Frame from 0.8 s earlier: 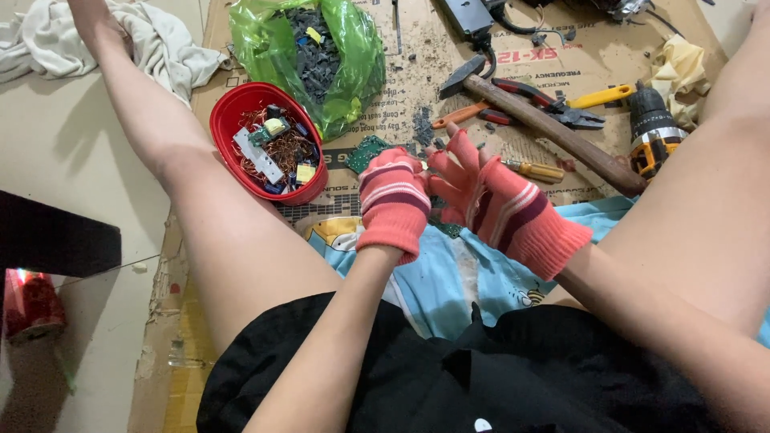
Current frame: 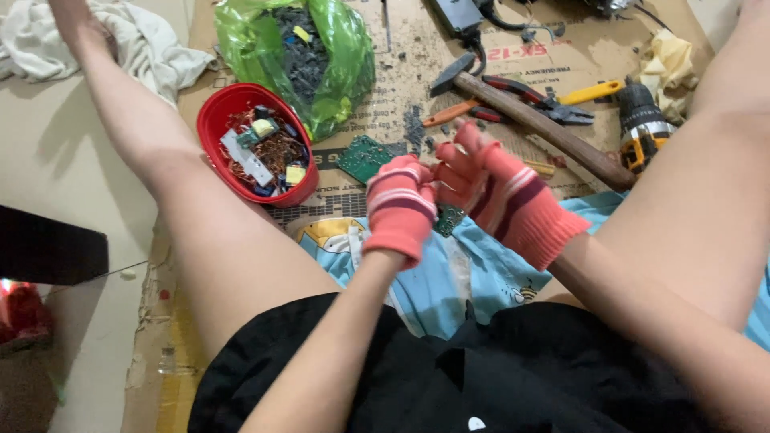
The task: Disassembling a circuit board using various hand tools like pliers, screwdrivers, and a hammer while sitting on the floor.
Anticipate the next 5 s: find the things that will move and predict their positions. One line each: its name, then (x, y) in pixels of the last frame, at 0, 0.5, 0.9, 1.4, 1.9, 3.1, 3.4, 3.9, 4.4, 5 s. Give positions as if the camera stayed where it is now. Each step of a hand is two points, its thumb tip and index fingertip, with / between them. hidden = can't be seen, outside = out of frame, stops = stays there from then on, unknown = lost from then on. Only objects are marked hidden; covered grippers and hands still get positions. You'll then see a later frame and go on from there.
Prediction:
green circuit board: (403, 188) (403, 182) (402, 186) (402, 187) (399, 166) (395, 187) (400, 187) (398, 190) (401, 197) (401, 202)
flathead screwdriver with amber handle: (525, 166) (525, 166) (525, 166) (503, 169) (503, 163) (467, 185) (467, 180) (446, 152) (402, 141) (403, 169)
left hand: (433, 184)/(428, 171) (400, 199)/(396, 159) (386, 213)/(412, 162) (387, 199)/(405, 160) (403, 175)/(387, 142) (406, 128)/(405, 123) (398, 141)/(406, 120) (395, 149)/(407, 123) (406, 161)/(411, 133) (409, 163)/(415, 137)
right hand: (485, 132)/(462, 122) (493, 172)/(494, 173) (543, 157)/(540, 155) (518, 180)/(529, 157) (508, 187)/(511, 172) (462, 219)/(460, 239) (458, 219)/(458, 235) (455, 203)/(460, 212) (446, 200)/(450, 205) (437, 213)/(436, 228)

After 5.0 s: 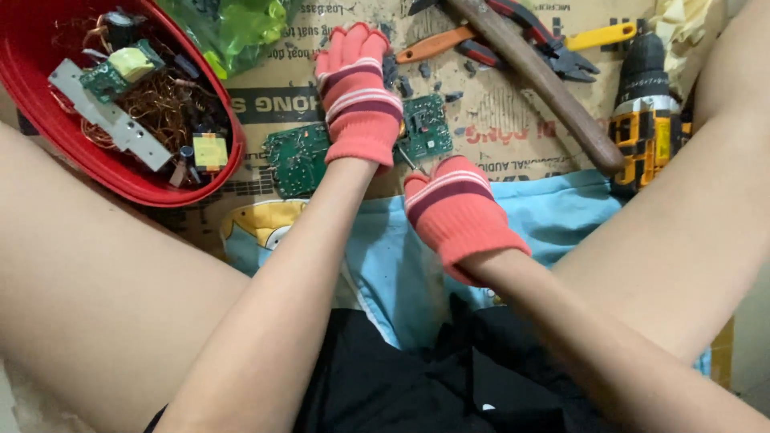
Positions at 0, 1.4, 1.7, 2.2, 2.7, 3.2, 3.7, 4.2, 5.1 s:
green circuit board: (359, 144) (346, 130) (347, 127) (352, 125) (359, 127) (362, 120) (354, 121) (378, 117) (380, 122)
flathead screwdriver with amber handle: (423, 183) (391, 182) (389, 173) (396, 176) (469, 170) (493, 184) (519, 184) (499, 152) (552, 104)
left hand: (371, 84)/(380, 42) (344, 74)/(355, 44) (339, 72)/(351, 41) (345, 71)/(357, 40) (345, 71)/(361, 40) (379, 95)/(385, 96) (389, 131)/(395, 146) (355, 133)/(362, 135) (433, 144)/(441, 127)
right hand: (417, 179)/(417, 201) (372, 209)/(382, 219) (376, 176)/(392, 192) (402, 184)/(399, 192) (461, 174)/(454, 184) (492, 177)/(473, 186) (508, 157)/(505, 159) (476, 154)/(479, 166) (518, 113)/(516, 113)

